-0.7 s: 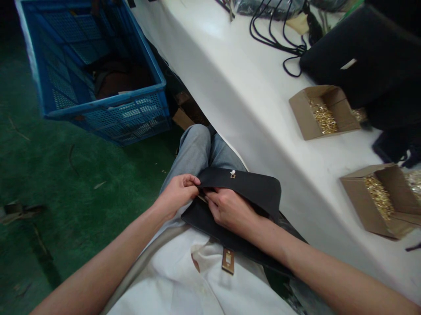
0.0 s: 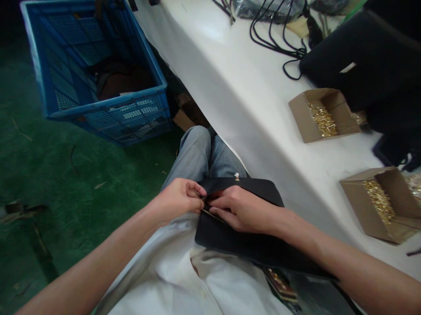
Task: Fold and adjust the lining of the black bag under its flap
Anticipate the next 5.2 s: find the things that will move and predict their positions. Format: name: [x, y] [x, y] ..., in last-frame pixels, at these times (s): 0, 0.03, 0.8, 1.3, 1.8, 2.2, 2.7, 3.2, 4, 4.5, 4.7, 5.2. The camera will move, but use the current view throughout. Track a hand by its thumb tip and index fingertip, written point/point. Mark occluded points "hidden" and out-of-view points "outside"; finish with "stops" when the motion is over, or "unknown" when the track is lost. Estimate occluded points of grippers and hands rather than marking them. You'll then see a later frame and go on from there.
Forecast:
black flap bag with gold clasp: [245, 220] [245, 220] [248, 225] [251, 211] [253, 206] [253, 205] [253, 204] [256, 208] [246, 232] [251, 234] [261, 249] [256, 256]
left hand: [203, 209]/[205, 197] [203, 209]/[205, 197] [204, 209]/[210, 200] [219, 198]/[214, 186] [222, 190]/[220, 182] [222, 189]/[219, 181] [224, 186]/[220, 180] [224, 189]/[221, 181] [210, 198]/[222, 194] [211, 200]/[216, 198] [222, 213]/[220, 207] [215, 223]/[209, 222]
right hand: [212, 212]/[218, 222] [213, 212]/[218, 222] [214, 212]/[217, 217] [222, 198]/[224, 202] [226, 188]/[224, 195] [226, 186]/[222, 191] [226, 187]/[222, 183] [225, 186]/[226, 190] [213, 205]/[211, 202] [221, 204]/[219, 210] [228, 213]/[228, 218] [224, 224]/[223, 227]

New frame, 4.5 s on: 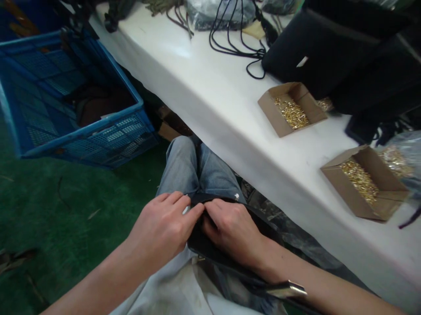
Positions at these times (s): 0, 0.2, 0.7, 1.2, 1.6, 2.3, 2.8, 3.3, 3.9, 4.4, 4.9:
black flap bag with gold clasp: [240, 243] [251, 258] [250, 265] [245, 262] [238, 260] [237, 256] [235, 259] [235, 261] [236, 260] [235, 260] [235, 263]
left hand: [193, 215]/[200, 211] [206, 227]/[205, 220] [205, 237]/[199, 237] [190, 236]/[192, 242] [191, 240]/[192, 254] [195, 240]/[196, 245] [190, 236]/[194, 238] [189, 240]/[194, 243] [189, 242]/[197, 238] [190, 247]/[195, 246] [190, 251]/[198, 240]
right hand: [208, 216]/[207, 222] [217, 224]/[217, 229] [215, 235]/[215, 239] [213, 242]/[209, 250] [206, 232]/[194, 244] [206, 235]/[204, 246] [197, 223]/[190, 229] [195, 226]/[187, 230] [195, 225]/[189, 234] unknown

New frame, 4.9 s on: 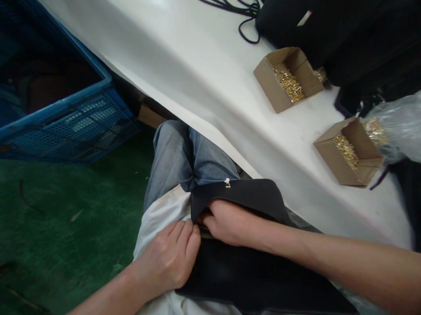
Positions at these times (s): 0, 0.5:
right hand: [190, 217]/[197, 216] [204, 222]/[193, 226]

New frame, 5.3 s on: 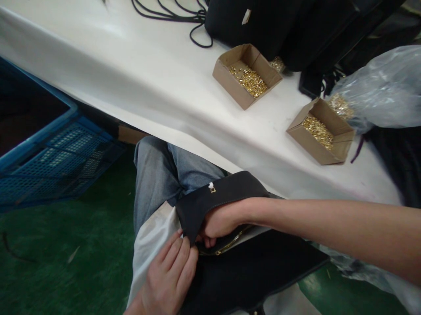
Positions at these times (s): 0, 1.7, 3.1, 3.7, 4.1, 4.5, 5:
black flap bag with gold clasp: [234, 243] [234, 251] [232, 242] [233, 239] [241, 247] [243, 266] [248, 252]
left hand: [186, 270]/[198, 252] [177, 258]/[189, 246] [179, 237]/[182, 227] [183, 233]/[187, 229] [185, 230]/[190, 229] [183, 228]/[185, 216] [204, 217]/[215, 202]

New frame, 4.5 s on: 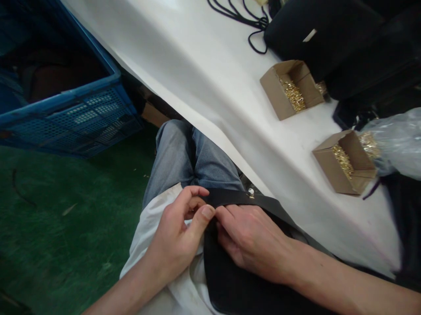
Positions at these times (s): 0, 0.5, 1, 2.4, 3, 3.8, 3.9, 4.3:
black flap bag with gold clasp: [258, 252] [267, 241] [265, 235] [243, 229] [241, 225] [237, 233] stops
left hand: [212, 205]/[209, 197] [227, 203]/[236, 194] [227, 196]/[215, 214] [207, 213]/[208, 216] [198, 216]/[198, 224] [189, 219]/[198, 223] stops
right hand: [224, 225]/[219, 230] [246, 214]/[241, 219] [244, 209]/[245, 218] [209, 212]/[208, 213] [209, 210]/[195, 210] [204, 224]/[200, 226] [205, 225]/[200, 230] [205, 226]/[198, 233]

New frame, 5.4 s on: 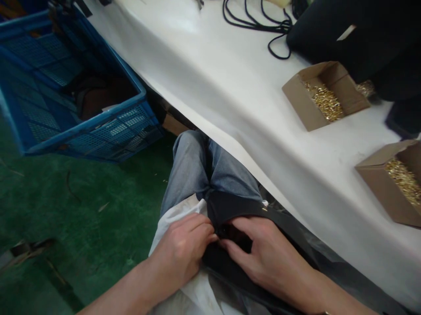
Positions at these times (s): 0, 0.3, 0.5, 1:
left hand: [213, 233]/[217, 242] [221, 236]/[230, 241] [226, 236]/[236, 240] [231, 262]/[245, 257]
right hand: [227, 241]/[229, 246] [243, 230]/[248, 243] [245, 231]/[249, 243] [258, 233]/[254, 230]

